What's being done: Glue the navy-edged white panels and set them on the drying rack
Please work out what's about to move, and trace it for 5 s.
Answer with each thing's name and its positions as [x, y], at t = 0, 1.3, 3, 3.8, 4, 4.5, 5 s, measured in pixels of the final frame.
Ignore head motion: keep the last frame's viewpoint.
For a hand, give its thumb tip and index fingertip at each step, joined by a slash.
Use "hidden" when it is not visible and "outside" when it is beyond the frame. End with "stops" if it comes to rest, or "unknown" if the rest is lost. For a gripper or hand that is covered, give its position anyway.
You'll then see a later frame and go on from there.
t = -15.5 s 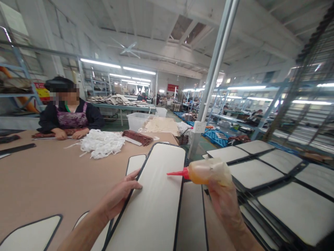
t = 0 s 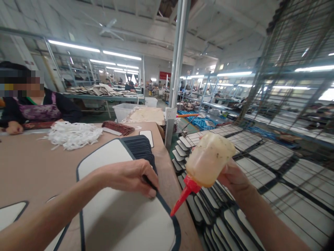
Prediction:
glue bottle with red nozzle: [207, 162] [202, 159] [210, 170] [213, 175] [218, 175] [215, 167] [208, 165]
navy-edged white panel: hidden [105, 204] [112, 213] [107, 209] [110, 204] [120, 190] [124, 189]
right hand: [221, 165]/[205, 143] [212, 163]/[206, 144] [215, 174]/[206, 155] [218, 181]/[209, 164] [222, 181]/[218, 162] [217, 173]/[225, 157] [210, 169]/[217, 154]

